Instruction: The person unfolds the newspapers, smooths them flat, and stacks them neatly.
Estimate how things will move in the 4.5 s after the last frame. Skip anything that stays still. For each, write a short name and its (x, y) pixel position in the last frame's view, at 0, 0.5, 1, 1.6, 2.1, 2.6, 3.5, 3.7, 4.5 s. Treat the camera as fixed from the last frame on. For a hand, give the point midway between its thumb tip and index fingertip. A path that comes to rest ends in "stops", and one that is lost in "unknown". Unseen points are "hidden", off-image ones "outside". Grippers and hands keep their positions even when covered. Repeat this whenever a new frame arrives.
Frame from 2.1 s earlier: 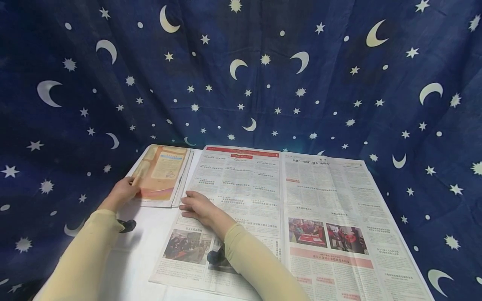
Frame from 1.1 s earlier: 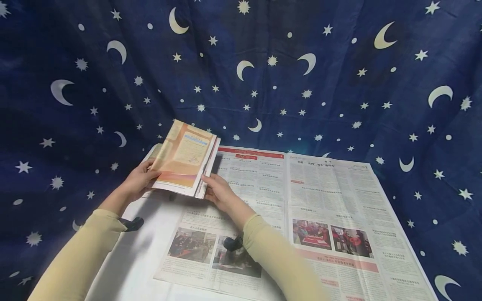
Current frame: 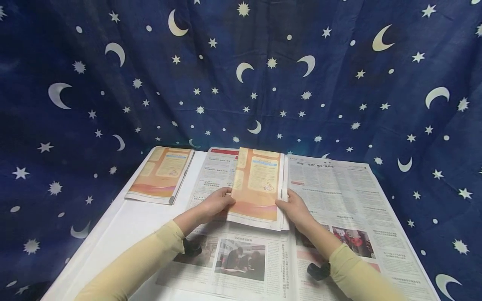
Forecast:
newspaper with orange back page: (258, 188) (278, 200) (281, 203) (281, 205) (281, 205) (279, 205) (272, 195) (264, 195) (254, 200)
left hand: (237, 197) (257, 204) (259, 205) (259, 210) (262, 217) (262, 219) (259, 171) (252, 160) (223, 165)
right hand: (279, 194) (300, 206) (303, 208) (305, 208) (317, 205) (308, 220) (278, 201) (260, 196) (265, 194)

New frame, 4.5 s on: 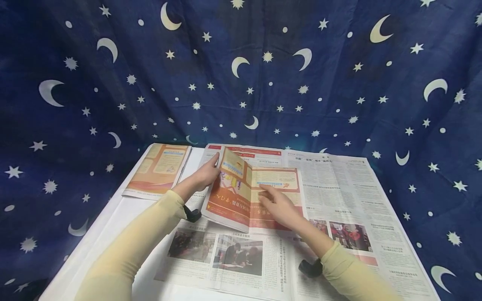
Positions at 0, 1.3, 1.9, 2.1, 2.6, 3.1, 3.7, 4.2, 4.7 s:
newspaper with orange back page: (251, 196) (265, 206) (268, 211) stops
left hand: (220, 161) (220, 179) (221, 182) (220, 181) (221, 194) (228, 207) (227, 214) (230, 207) (229, 206)
right hand: (262, 190) (315, 198) (319, 203) (319, 203) (319, 198) (312, 214) (303, 231) (297, 245) (313, 222)

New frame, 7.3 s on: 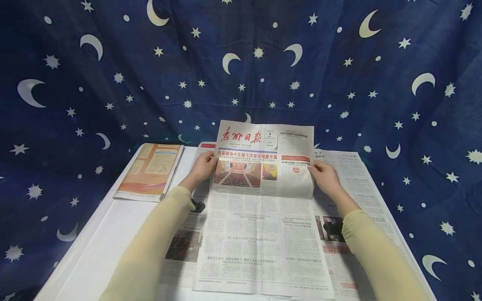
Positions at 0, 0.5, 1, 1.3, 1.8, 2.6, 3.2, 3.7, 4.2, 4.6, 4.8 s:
newspaper with orange back page: (264, 205) (262, 208) (263, 210) (264, 211) (264, 213) stops
left hand: (219, 156) (220, 160) (219, 163) (224, 167) (255, 195) unknown
right hand: (311, 165) (308, 170) (309, 171) (309, 171) (311, 171) (314, 187) (312, 190) (312, 189) (313, 188) (308, 186) (304, 185)

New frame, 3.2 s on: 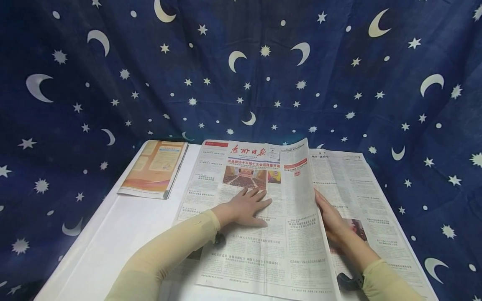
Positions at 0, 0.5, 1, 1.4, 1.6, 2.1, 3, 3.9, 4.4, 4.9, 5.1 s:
right hand: (316, 190) (316, 190) (317, 188) (312, 186) (308, 185) (300, 184) (317, 184) (353, 176) (382, 173) (392, 185) (391, 190)

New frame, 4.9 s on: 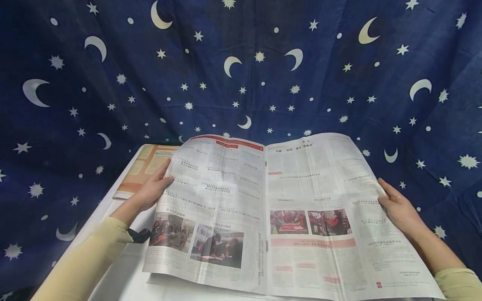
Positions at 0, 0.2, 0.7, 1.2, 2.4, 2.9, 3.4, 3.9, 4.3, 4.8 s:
newspaper with orange back page: (269, 209) (270, 213) (271, 216) (271, 216) (278, 215) stops
left hand: (171, 167) (173, 173) (177, 179) (178, 180) (183, 186) (185, 188) (178, 189) (180, 189) (189, 206) unknown
right hand: (384, 186) (383, 191) (379, 196) (383, 212) unknown

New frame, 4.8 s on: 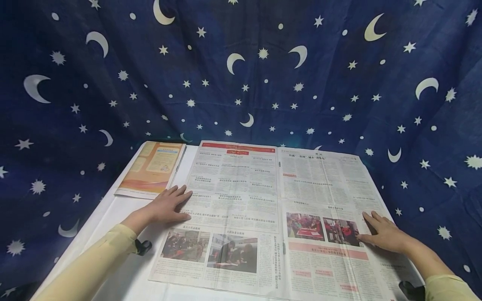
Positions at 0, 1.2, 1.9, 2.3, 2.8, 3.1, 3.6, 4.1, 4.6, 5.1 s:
newspaper with orange back page: (151, 170) (151, 170) (151, 170) (155, 171) (155, 170) (155, 169) (156, 168) (173, 153) (204, 157) (229, 173)
right hand: (365, 225) (261, 187) (207, 187) (201, 184) (195, 186) (195, 187) (196, 188) (201, 177) (224, 168) (253, 178)

